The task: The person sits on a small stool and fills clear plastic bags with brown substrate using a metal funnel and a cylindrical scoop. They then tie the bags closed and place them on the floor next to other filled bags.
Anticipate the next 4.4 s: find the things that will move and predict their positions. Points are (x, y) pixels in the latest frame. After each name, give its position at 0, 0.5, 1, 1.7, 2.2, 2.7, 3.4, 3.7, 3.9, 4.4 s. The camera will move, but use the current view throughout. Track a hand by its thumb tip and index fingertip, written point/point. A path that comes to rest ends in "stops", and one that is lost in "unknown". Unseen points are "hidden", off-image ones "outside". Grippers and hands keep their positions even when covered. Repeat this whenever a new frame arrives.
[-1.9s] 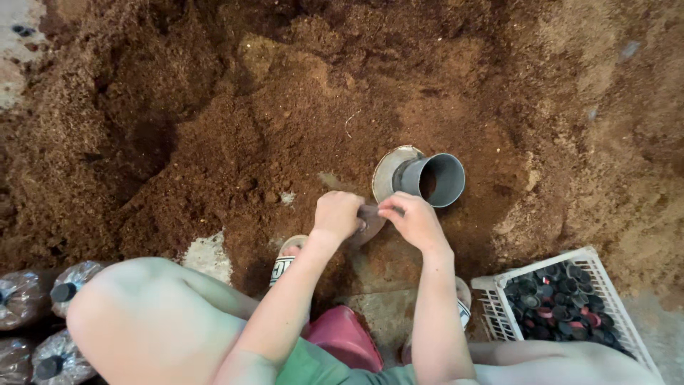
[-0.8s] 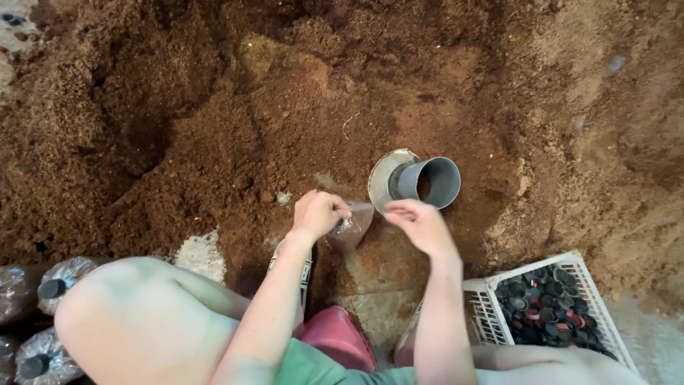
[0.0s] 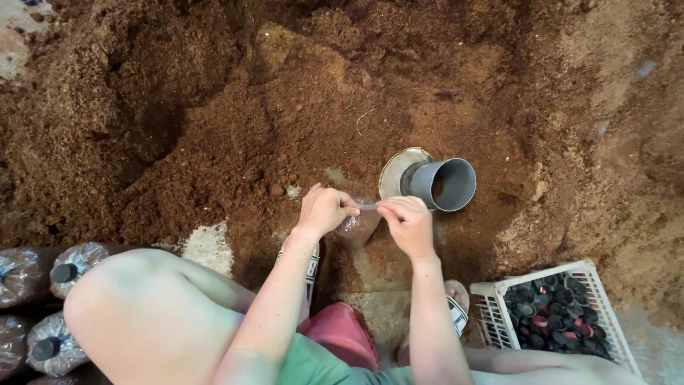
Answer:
left hand: (361, 210)/(359, 209) (360, 207)/(356, 204) (351, 205)/(352, 205) (362, 207)/(362, 206) (359, 208)/(361, 211) (371, 213)/(370, 206) (366, 204)/(362, 200) (346, 228)/(342, 206) (355, 211)/(355, 207) (367, 216)/(366, 211)
right hand: (379, 206)/(377, 207) (361, 215)/(359, 196) (354, 216)/(349, 195) (356, 218)/(355, 206) (361, 216)/(358, 204) (370, 212)/(364, 204) stops

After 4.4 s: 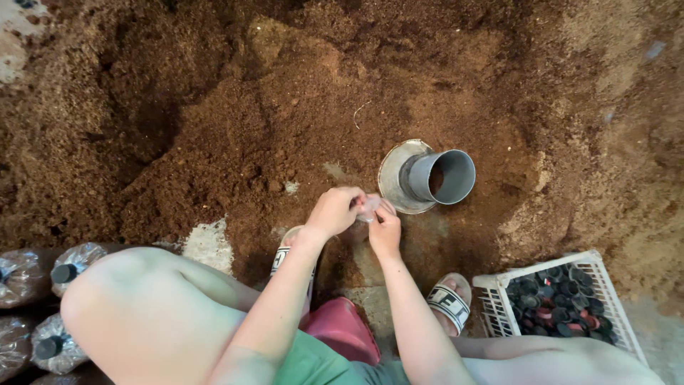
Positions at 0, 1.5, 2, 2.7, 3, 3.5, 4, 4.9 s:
clear plastic bag of brown substrate: (366, 215) (360, 210) (366, 218) (358, 223) (359, 222) (363, 215) (362, 206) (357, 203)
left hand: (363, 210)/(362, 204) (359, 206)/(354, 203) (386, 193)/(387, 192) (356, 211)/(367, 195) (358, 211)/(371, 202) (370, 211)/(371, 205) (364, 207)/(365, 206) (361, 198)/(367, 197)
right hand: (367, 207)/(363, 199) (358, 214)/(358, 196) (359, 214)/(360, 204) (356, 205)/(357, 200) (358, 203)/(356, 198) (362, 196)/(362, 192) (359, 217)/(354, 184) (360, 188)/(350, 185)

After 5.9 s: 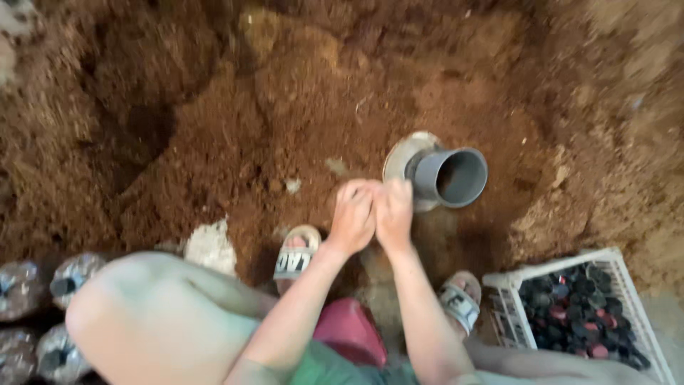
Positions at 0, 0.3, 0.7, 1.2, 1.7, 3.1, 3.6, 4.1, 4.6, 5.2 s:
black plastic neck ring: hidden hidden hidden hidden hidden hidden hidden (531, 258) (484, 244) (498, 255)
left hand: (376, 204)/(383, 201) (387, 196)/(391, 196) (378, 207)/(378, 210) (425, 215)/(424, 217) (482, 266)/(490, 265) (476, 249)/(469, 254) stops
right hand: (381, 190)/(375, 196) (389, 181)/(378, 186) (383, 195)/(375, 201) (434, 199)/(420, 194) (499, 259)/(489, 253) (527, 314)/(533, 304) (533, 302)/(533, 303) (531, 264)/(544, 254) (476, 249)/(493, 232) (487, 262)/(506, 244)

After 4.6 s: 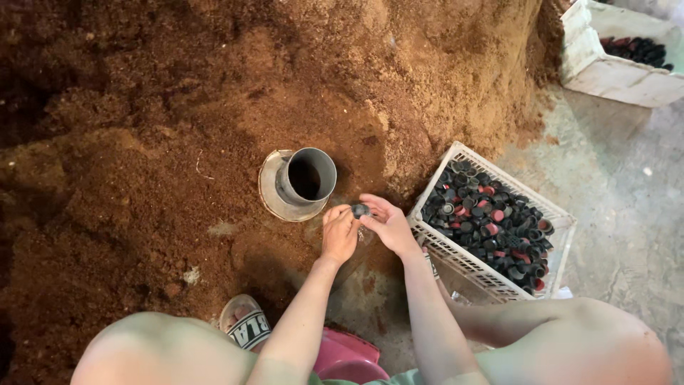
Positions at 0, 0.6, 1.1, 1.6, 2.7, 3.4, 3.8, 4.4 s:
black plastic neck ring: (360, 211) (373, 211) (357, 212) (355, 217) (365, 223) stops
left hand: (359, 217)/(359, 221) (358, 218)/(359, 222) (357, 218)/(359, 222) (356, 218)/(359, 222) (360, 215)/(362, 210) (356, 230)/(357, 222) (360, 239)/(356, 242) (352, 223)/(354, 224)
right hand: (358, 218)/(360, 197) (371, 222)/(373, 200) (351, 219)/(353, 201) (352, 223)/(349, 207) (355, 233)/(363, 221) (355, 234)/(364, 221) (360, 235)/(365, 221) (354, 233)/(364, 220)

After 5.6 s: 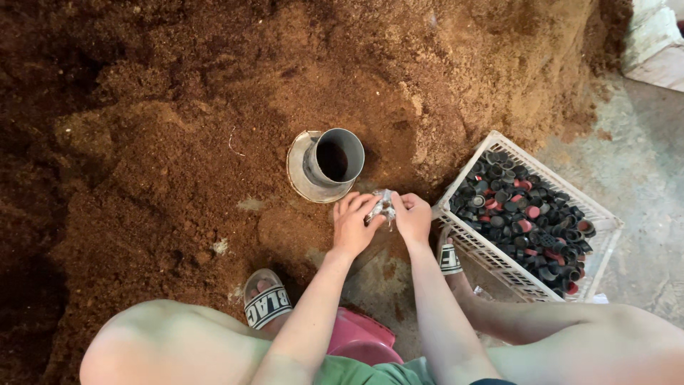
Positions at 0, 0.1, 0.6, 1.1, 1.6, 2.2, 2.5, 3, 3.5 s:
right hand: (392, 195)/(394, 201) (391, 196)/(394, 202) (393, 196)/(396, 192) (394, 205)/(392, 201) (427, 188)/(423, 186) (470, 197)/(478, 181) (473, 193)/(474, 189) (484, 191)/(486, 189) (489, 194)/(493, 187)

